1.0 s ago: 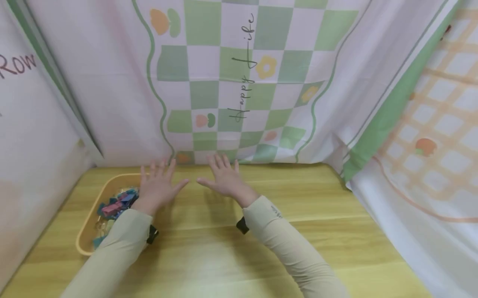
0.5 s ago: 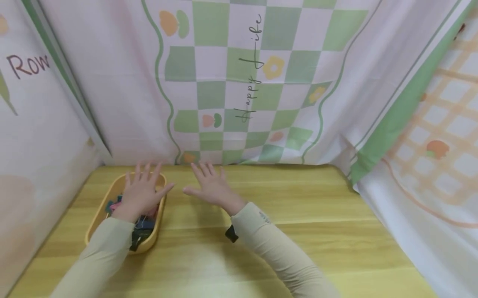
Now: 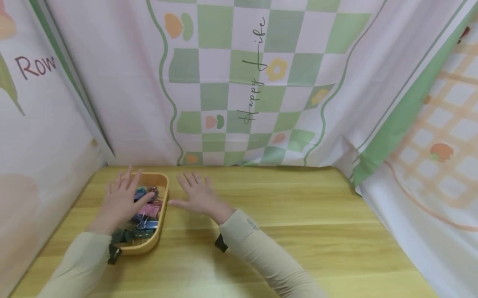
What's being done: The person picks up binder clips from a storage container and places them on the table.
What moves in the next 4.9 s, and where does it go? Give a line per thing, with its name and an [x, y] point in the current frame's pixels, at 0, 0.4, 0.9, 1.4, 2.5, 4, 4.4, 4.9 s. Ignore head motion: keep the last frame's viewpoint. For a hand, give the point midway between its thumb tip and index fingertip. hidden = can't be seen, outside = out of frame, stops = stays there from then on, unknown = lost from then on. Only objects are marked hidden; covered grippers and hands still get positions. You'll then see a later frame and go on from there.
orange plastic container of clips: [133, 213] [133, 213] [133, 213] [133, 212] [140, 212] [197, 213] [204, 213] [205, 214]
left hand: [157, 181] [143, 191] [134, 204] [130, 206] [136, 206] [190, 211] [195, 213] [191, 213]

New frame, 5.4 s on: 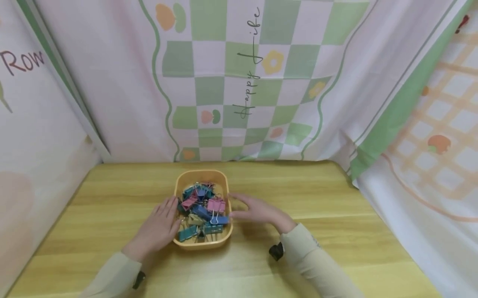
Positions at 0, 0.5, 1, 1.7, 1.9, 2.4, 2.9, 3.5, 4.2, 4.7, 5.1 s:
blue binder clip: [201, 192] [201, 192] [201, 192] [201, 192] [201, 193] [202, 192] [202, 195] [211, 185] [232, 178] [239, 184] [241, 188]
right hand: [238, 203] [231, 183] [221, 180] [215, 186] [215, 187] [217, 187] [220, 186] [230, 175] [252, 171] [259, 179] [261, 184]

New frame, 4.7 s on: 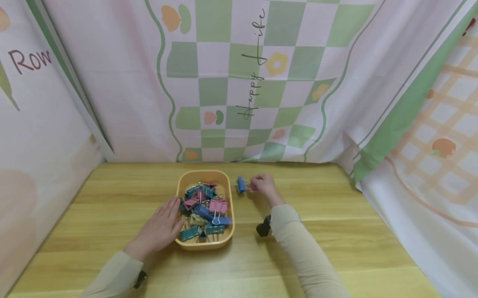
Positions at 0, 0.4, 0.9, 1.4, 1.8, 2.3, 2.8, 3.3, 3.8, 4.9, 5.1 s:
right hand: [261, 180] [263, 185] [264, 186] [265, 186] [265, 185] [267, 179] [261, 168] [243, 171] [230, 184] [221, 199] [220, 200]

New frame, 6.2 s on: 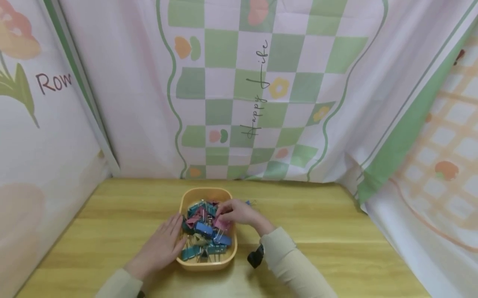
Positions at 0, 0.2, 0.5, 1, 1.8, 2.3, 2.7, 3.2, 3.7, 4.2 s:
pink binder clip: [222, 223] [223, 221] [227, 219] [227, 214] [247, 196] [261, 192] [265, 199] [267, 207] stops
right hand: [228, 218] [230, 215] [233, 211] [235, 206] [258, 194] [271, 189] [278, 197] [280, 204] [278, 207] [284, 202]

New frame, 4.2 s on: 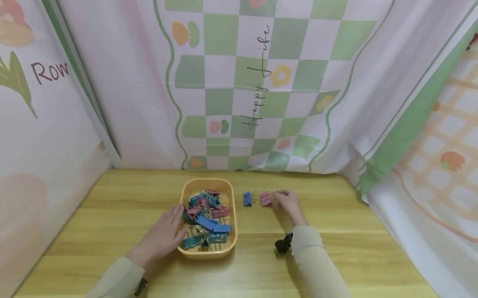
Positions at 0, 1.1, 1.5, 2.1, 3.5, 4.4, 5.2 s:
pink binder clip: [194, 210] [194, 210] [194, 210] [194, 210] [194, 212] [193, 214] [207, 194]
right hand: [285, 193] [267, 172] [245, 178] [220, 196] [211, 211] [213, 207] [229, 188]

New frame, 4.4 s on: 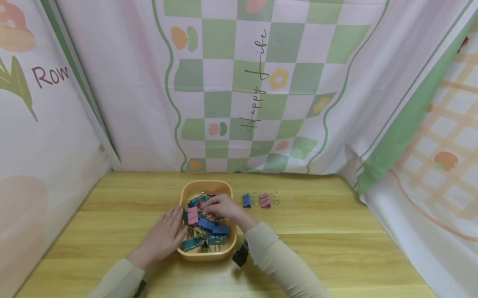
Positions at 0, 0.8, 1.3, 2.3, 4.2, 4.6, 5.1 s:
pink binder clip: [193, 216] [206, 196] [230, 181] [275, 179] [285, 202] stops
right hand: [212, 209] [228, 190] [252, 176] [297, 174] [302, 192] [306, 184] [296, 169]

